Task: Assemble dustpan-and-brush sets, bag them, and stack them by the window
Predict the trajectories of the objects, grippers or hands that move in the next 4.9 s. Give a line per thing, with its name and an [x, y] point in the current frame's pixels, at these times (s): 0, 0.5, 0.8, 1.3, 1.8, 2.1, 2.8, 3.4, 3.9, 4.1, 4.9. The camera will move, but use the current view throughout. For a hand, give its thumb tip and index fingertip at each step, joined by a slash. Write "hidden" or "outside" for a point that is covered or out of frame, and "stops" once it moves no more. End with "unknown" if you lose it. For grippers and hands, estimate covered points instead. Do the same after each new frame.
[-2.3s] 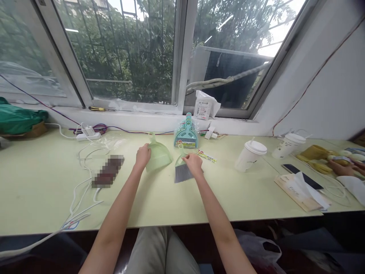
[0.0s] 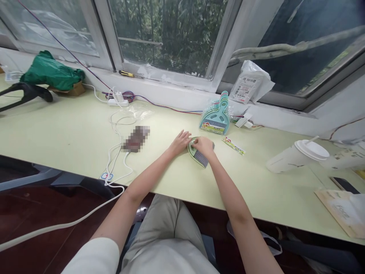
green dustpan: [198, 152] [188, 139] [184, 136] [184, 136] [188, 134] [190, 136] [194, 135] [195, 136] [195, 137] [193, 141] [195, 134]
green hand brush: [200, 153] [188, 139] [184, 136] [184, 136] [186, 133] [189, 134] [193, 133] [193, 134] [194, 136] [191, 140] [193, 133]
yellow label card: [234, 146] [234, 147] [217, 150] [212, 150] [190, 142] [194, 141] [198, 139] [197, 140] [198, 141] [196, 145] [197, 139]
clear plastic bag: [136, 116] [136, 116] [136, 116] [136, 116] [136, 116] [136, 116] [137, 113] [140, 117] [164, 126] [165, 124] [181, 117]
left hand: [189, 142]/[193, 141] [183, 137]/[181, 132] [180, 134]/[177, 130] [180, 135]/[177, 131] [186, 138]/[180, 132] [188, 140]/[183, 131] [160, 118]/[158, 111] [156, 120]/[152, 114] [172, 134]/[169, 131] [165, 135]/[166, 136] [179, 126]/[166, 116]
right hand: [194, 145]/[195, 145] [224, 138]/[228, 137] [216, 150]/[213, 150] [209, 148]/[208, 145] [186, 141]/[190, 133] [198, 138]/[208, 134] [200, 138]/[202, 135] [200, 139]/[203, 137] [200, 140]/[203, 138] [198, 142]/[201, 140] [199, 138]/[201, 137]

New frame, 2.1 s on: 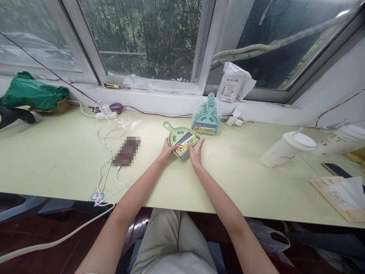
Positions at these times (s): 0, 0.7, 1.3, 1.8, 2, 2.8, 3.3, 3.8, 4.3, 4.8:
green dustpan: [182, 141] [186, 140] [187, 141] [187, 142] [186, 146] [187, 139] [187, 138] [188, 135] [194, 132] [183, 135]
green hand brush: [181, 139] [185, 138] [185, 139] [186, 141] [184, 145] [185, 138] [185, 136] [187, 134] [193, 130] [182, 133]
yellow label card: [187, 145] [191, 143] [190, 144] [191, 145] [190, 150] [190, 143] [189, 142] [191, 139] [197, 138] [186, 140]
clear plastic bag: [125, 126] [126, 125] [129, 128] [155, 134] [156, 133] [169, 124] [178, 126] [184, 132] [194, 135] [184, 139]
left hand: [180, 146]/[174, 137] [150, 126]/[147, 120] [147, 129]/[142, 123] [164, 142]/[161, 138] [157, 143]/[159, 144] [169, 133]/[155, 125] [178, 139]/[176, 130] [182, 142]/[184, 138] [193, 150]/[195, 143] [178, 142]/[177, 138]
right hand: [190, 143]/[200, 136] [192, 142]/[195, 139] [192, 143]/[195, 141] [193, 144]/[196, 141] [191, 146]/[194, 144] [192, 142]/[194, 141] [192, 142]/[193, 140] [194, 139]/[195, 139] [199, 138]/[200, 137] [192, 142]/[192, 143]

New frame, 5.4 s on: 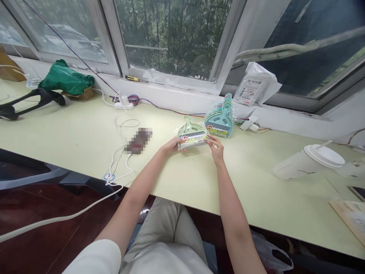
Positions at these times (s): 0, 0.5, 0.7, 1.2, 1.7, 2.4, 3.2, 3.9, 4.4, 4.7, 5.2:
green dustpan: [192, 134] [196, 136] [195, 136] [201, 130] [188, 118] [166, 104] [169, 98] stops
green hand brush: [192, 132] [195, 134] [195, 134] [202, 128] [189, 116] [166, 102] [169, 97] stops
yellow label card: [193, 139] [197, 142] [196, 142] [200, 138] [187, 126] [167, 107] [169, 105] stops
clear plastic bag: [192, 137] [196, 138] [195, 138] [201, 133] [188, 120] [166, 104] [169, 99] stops
blue dustpan: [220, 123] [220, 123] [220, 123] [220, 123] [220, 123] [220, 123] [220, 123] [217, 121] [196, 141] [195, 137] [197, 137]
blue hand brush: [220, 121] [220, 121] [220, 121] [220, 121] [220, 121] [220, 121] [220, 121] [218, 119] [197, 138] stops
yellow label card: [217, 131] [217, 131] [217, 131] [217, 131] [217, 131] [217, 131] [217, 131] [214, 129] [197, 148] [196, 145] [200, 145]
clear plastic bag: [220, 124] [220, 124] [220, 124] [220, 124] [220, 124] [220, 124] [220, 124] [217, 122] [196, 143] [195, 139] [198, 140]
left hand: [186, 141]/[189, 139] [189, 146]/[191, 140] [189, 145]/[189, 136] [188, 137]/[189, 137] [174, 123]/[173, 116] [158, 106]/[158, 105] [165, 109]/[159, 99] [189, 137]/[191, 134] [192, 139]/[193, 138] [189, 137]/[188, 133] [191, 138]/[189, 128]
right hand: [208, 141]/[205, 140] [210, 140]/[210, 138] [206, 143]/[209, 137] [211, 143]/[215, 141] [196, 130]/[201, 126] [178, 109]/[177, 107] [181, 109]/[182, 106] [226, 133]/[228, 134] [212, 144]/[211, 145] [195, 152]/[196, 152] [203, 145]/[205, 147]

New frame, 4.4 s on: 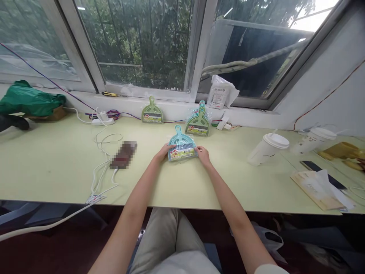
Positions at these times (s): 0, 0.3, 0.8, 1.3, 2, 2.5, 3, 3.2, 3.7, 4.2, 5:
blue dustpan: [181, 146] [179, 143] [181, 143] [181, 147] [182, 150] [188, 143] [178, 145] [178, 147] [189, 148] [169, 148] [185, 161]
blue hand brush: [181, 144] [179, 142] [181, 141] [180, 146] [181, 148] [187, 142] [178, 145] [179, 147] [183, 150] [209, 162] [187, 160]
yellow label card: [182, 153] [181, 150] [184, 149] [185, 151] [187, 152] [191, 146] [206, 143] [226, 149] stops
clear plastic bag: [181, 148] [179, 145] [182, 145] [178, 145] [163, 132] [122, 137] stops
left hand: [177, 145]/[177, 145] [173, 143]/[173, 140] [176, 145]/[172, 135] [164, 135]/[167, 139] [156, 124]/[151, 122] [179, 136]/[178, 137] [172, 139]/[173, 143] [171, 140]/[173, 142] [181, 142]/[183, 140] [160, 142]/[161, 144] [173, 150]/[175, 151]
right hand: [196, 147]/[195, 148] [182, 156]/[182, 156] [188, 149]/[190, 151] [187, 151]/[189, 147] [191, 151]/[191, 147] [195, 147]/[195, 145] [208, 147]/[207, 149] [225, 147]/[221, 150] [183, 144]/[185, 142] [206, 153]/[209, 154] [182, 153]/[184, 152]

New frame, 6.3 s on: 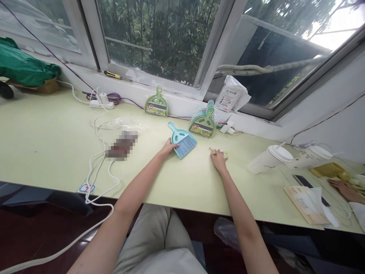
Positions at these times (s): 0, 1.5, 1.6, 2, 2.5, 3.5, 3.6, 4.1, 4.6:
yellow label card: [218, 153] [188, 144] [189, 144] [192, 145] [191, 148] [190, 145] stops
clear plastic bag: [123, 125] [123, 125] [123, 125] [123, 125] [159, 130] [175, 119] [174, 118] [176, 126] [180, 130]
right hand: [215, 153]/[218, 150] [191, 146]/[193, 143] [191, 147]/[192, 144] [193, 147]/[195, 144] [193, 149]/[194, 147] [190, 147]/[194, 144] [191, 147]/[194, 144] stops

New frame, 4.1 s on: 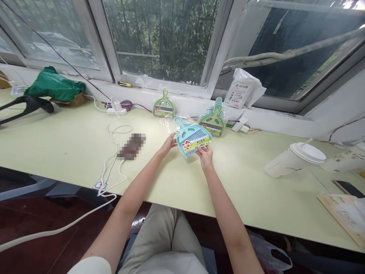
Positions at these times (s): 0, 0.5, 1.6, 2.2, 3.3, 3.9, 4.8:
blue dustpan: [192, 138] [191, 138] [193, 136] [197, 141] [199, 136] [200, 135] [193, 136]
blue hand brush: [190, 135] [190, 136] [192, 134] [196, 138] [199, 134] [199, 132] [193, 134]
clear plastic bag: [180, 126] [183, 129] [192, 131] [198, 140] [198, 140] [198, 139] [193, 141]
left hand: [176, 133]/[180, 132] [180, 137]/[184, 139] [187, 142]/[185, 135] [191, 148]/[190, 138] [193, 145]/[195, 141] [193, 145]/[196, 141] [188, 144]/[187, 140]
right hand: [198, 146]/[201, 142] [197, 146]/[200, 142] [197, 146]/[200, 142] [209, 142]/[209, 143] [202, 144]/[206, 140] [203, 144]/[206, 140] [198, 145]/[199, 143]

